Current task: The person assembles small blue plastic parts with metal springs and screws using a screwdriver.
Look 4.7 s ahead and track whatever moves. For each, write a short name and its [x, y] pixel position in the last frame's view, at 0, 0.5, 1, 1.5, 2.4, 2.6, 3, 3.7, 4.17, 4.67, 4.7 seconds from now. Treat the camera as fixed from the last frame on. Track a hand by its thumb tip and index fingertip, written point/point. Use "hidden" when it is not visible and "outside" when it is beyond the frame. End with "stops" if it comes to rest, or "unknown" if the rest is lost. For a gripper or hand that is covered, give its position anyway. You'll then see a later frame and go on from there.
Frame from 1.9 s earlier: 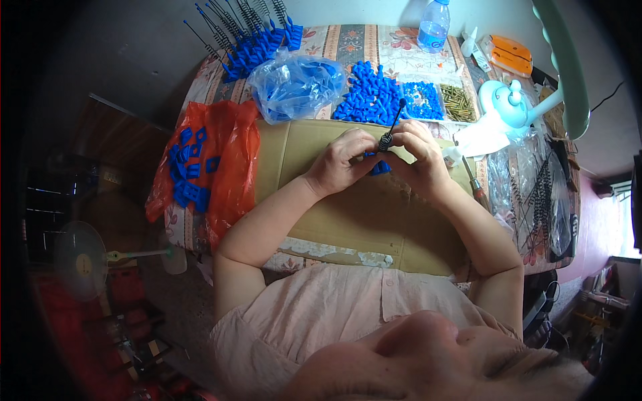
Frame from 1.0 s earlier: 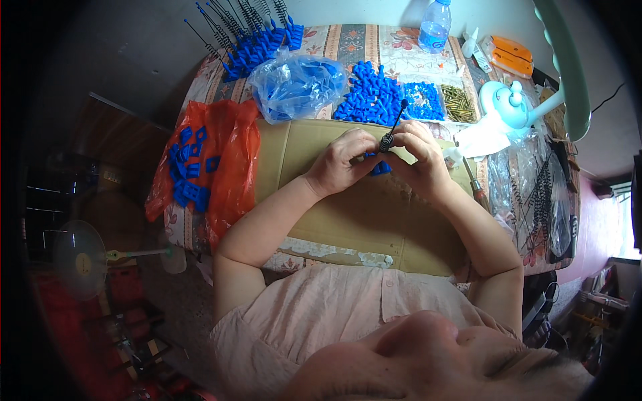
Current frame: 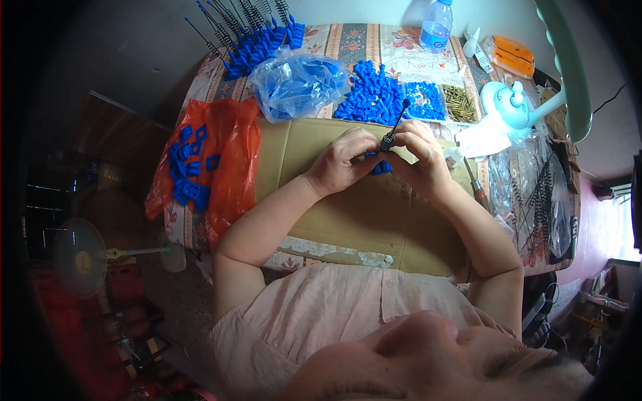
black spring rod with blue plastic base: [387, 142] [387, 142] [387, 142] [387, 142] [384, 141] [381, 142] [362, 124] stops

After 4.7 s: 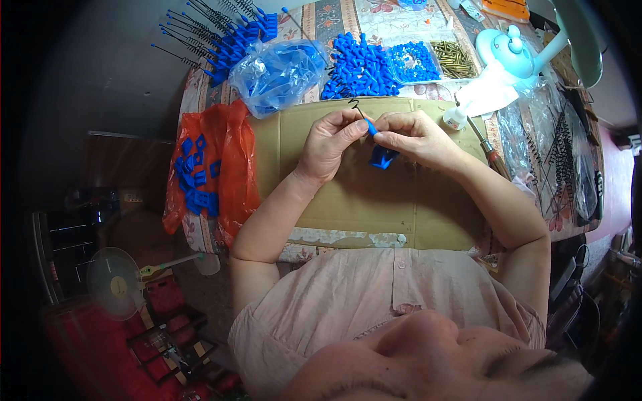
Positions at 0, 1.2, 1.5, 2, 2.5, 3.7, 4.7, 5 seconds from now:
black spring rod with blue plastic base: [352, 100] [357, 101] [357, 101] [360, 108] [379, 141] [370, 144] [360, 151] [362, 150]
left hand: [360, 127]/[367, 120] [365, 125]/[370, 123] [361, 125]/[368, 122] [371, 134]/[373, 129] [382, 163]/[381, 147] [381, 163]/[382, 151] [377, 162]/[377, 153] [378, 162]/[377, 155]
right hand: [376, 139]/[371, 143] [376, 141]/[379, 150] [375, 142]/[377, 149] [376, 145]/[375, 138] [378, 163]/[377, 137] [372, 166]/[383, 152] [368, 172]/[367, 152] [368, 171]/[377, 157]

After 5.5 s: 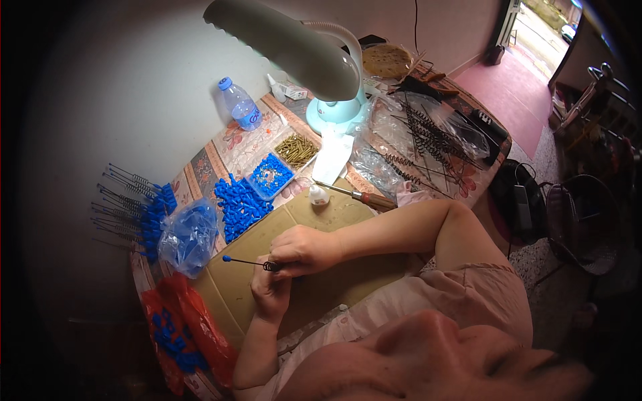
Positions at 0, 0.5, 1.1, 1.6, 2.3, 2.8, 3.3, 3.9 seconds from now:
black spring rod with blue plastic base: [270, 266] [271, 266] [271, 266] [271, 267] [271, 266] [280, 258] [288, 244] [289, 240]

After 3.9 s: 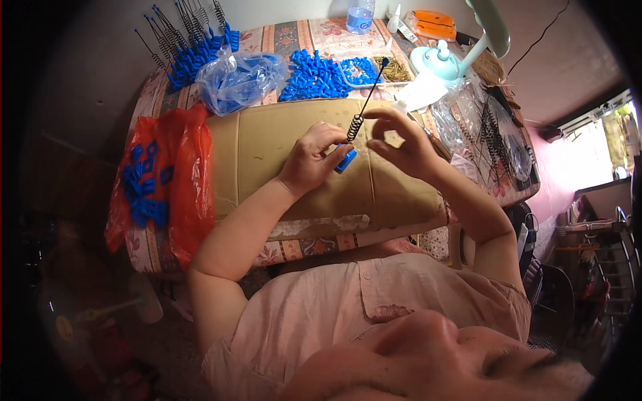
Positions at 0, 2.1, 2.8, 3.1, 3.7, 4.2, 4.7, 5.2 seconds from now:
right hand: [368, 146]/[365, 117] [512, 166]/[521, 150] [520, 160]/[527, 155] [510, 156]/[509, 151] [514, 163]/[515, 161] [531, 165]/[532, 167] [531, 142]/[536, 138] [362, 160]/[359, 127]

